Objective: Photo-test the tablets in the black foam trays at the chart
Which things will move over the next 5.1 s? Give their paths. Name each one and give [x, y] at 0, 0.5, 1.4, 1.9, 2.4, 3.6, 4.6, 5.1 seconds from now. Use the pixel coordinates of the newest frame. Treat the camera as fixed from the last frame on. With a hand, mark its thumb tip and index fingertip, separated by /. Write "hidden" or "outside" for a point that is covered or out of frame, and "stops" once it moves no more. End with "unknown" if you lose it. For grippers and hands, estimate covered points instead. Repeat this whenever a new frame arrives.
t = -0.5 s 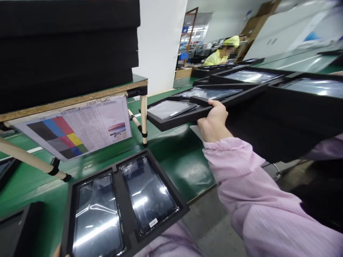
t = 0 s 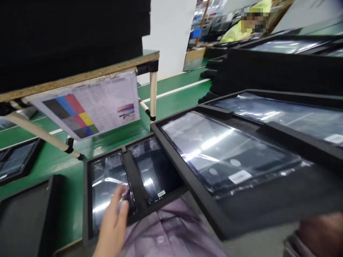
black foam tray: [189, 123] [145, 179] [136, 177] [134, 175] stops
black tablet in clear film: [153, 127] [107, 185] stops
black tablet in clear film: [203, 109] [164, 161] [153, 164] [153, 160] stops
long white foam strip: [227, 138] [227, 138] [227, 138] [227, 138] hidden [173, 152] [190, 138] [185, 141]
left hand: [121, 200]/[120, 186] [87, 199]/[85, 189] [85, 192]/[80, 186] [84, 230]/[88, 212] [103, 228]/[105, 212] [141, 202]/[143, 192] [114, 232]/[119, 211] [113, 227]/[113, 206]

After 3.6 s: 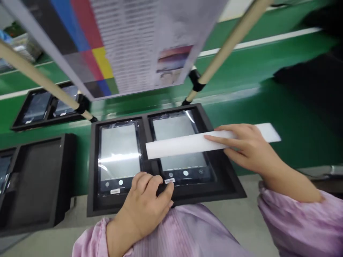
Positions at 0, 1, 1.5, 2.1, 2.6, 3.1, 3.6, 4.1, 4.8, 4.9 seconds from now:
black tablet in clear film: [119, 157] [119, 157] [119, 157] [119, 157] [127, 161] [114, 149] [130, 138] [130, 141] [123, 167] [130, 181]
long white foam strip: [213, 141] [246, 127] [236, 128] [249, 144] stops
left hand: [167, 195]/[171, 184] [128, 206]/[136, 191] [128, 202]/[128, 183] [110, 192]/[102, 181] [104, 176]/[107, 164] [71, 202]/[70, 174] [137, 184]/[64, 182] [143, 190]/[65, 183] [82, 193]/[86, 168] [90, 191]/[91, 167]
right hand: [226, 142]/[208, 138] [275, 156]/[276, 139] [228, 149]/[238, 134] [211, 160]/[221, 135] [194, 162]/[192, 145] [185, 173]/[149, 142] [184, 161]/[155, 148] [182, 161]/[156, 149] [194, 180]/[163, 129] [204, 202]/[183, 121]

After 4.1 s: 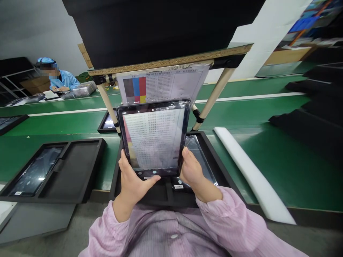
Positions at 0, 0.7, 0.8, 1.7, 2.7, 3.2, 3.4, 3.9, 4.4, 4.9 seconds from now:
black tablet in clear film: [154, 139] [149, 151] [152, 157] [140, 163] [144, 165] stops
black tablet in clear film: [199, 161] [199, 161] [199, 161] [199, 161] [158, 141] [154, 137] [153, 138] [152, 141] [173, 164] [195, 172]
left hand: [158, 174]/[121, 150] [122, 164]/[123, 154] [126, 165]/[125, 155] [126, 159]/[125, 155] [150, 170]/[129, 150] [155, 169]/[120, 150] [155, 168]/[119, 152] [139, 170]/[122, 152] [139, 165]/[135, 155] [177, 162]/[172, 158]
right hand: [183, 146]/[169, 146] [187, 151]/[174, 132] [189, 152]/[182, 126] [204, 174]/[210, 174] [193, 160]/[185, 138] [186, 145]/[166, 148] [186, 146]/[166, 148] [190, 148]/[165, 148] [226, 154]/[222, 119] [239, 147]/[223, 134]

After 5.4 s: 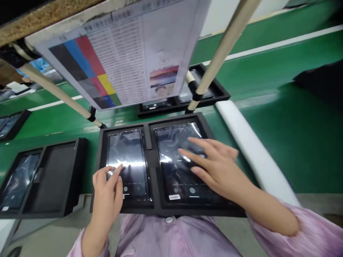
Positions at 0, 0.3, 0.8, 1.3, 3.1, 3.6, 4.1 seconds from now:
black foam tray: [183, 93] [183, 93] [183, 93] [183, 93] [264, 45] hidden hidden
black tablet in clear film: [156, 104] [156, 104] [156, 104] [156, 104] [218, 65] outside hidden
black tablet in clear film: [193, 86] [193, 86] [193, 86] [193, 86] [290, 23] hidden hidden
left hand: [118, 177]/[122, 166] [120, 171]/[120, 161] [128, 174]/[132, 164] [106, 170]/[100, 160] [98, 176]/[95, 168] unknown
right hand: [192, 164]/[180, 153] [210, 163]/[195, 156] [217, 163]/[201, 158] [259, 110]/[248, 107] [257, 56]/[287, 48] unknown

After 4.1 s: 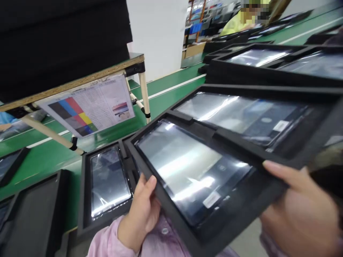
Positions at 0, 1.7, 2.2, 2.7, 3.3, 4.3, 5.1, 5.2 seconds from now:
black foam tray: [225, 146] [129, 168] stops
black tablet in clear film: [190, 168] [103, 177] stops
black tablet in clear film: [241, 118] [147, 154] stops
long white foam strip: hidden [156, 152] [156, 151] [156, 150] [198, 135] [184, 138] [190, 141] [190, 141]
left hand: [155, 176]/[153, 171] [94, 215]/[99, 200] [83, 217]/[85, 198] [83, 211]/[88, 198] [150, 179]/[151, 171] [111, 211]/[112, 195] [91, 205]/[82, 199] [93, 202]/[81, 195]
right hand: [252, 160]/[267, 136] [164, 145]/[162, 146] unknown

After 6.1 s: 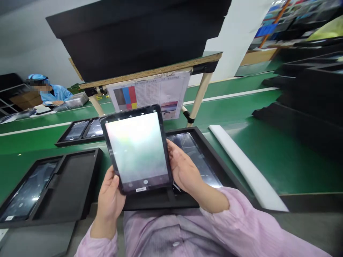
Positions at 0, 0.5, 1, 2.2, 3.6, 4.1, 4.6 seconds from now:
black tablet in clear film: [137, 150] [148, 146] [148, 147] [137, 175] [154, 194] stops
black tablet in clear film: [196, 158] [196, 158] [196, 158] [196, 158] [149, 146] stops
left hand: [117, 173]/[117, 164] [147, 177]/[118, 159] [151, 177]/[119, 160] [118, 171]/[116, 164] [149, 177]/[119, 159] stops
right hand: [172, 148]/[160, 140] [172, 147]/[163, 149] [173, 147]/[164, 148] [203, 155]/[201, 153] [180, 143]/[164, 144] [176, 145]/[163, 147] [176, 145]/[162, 146]

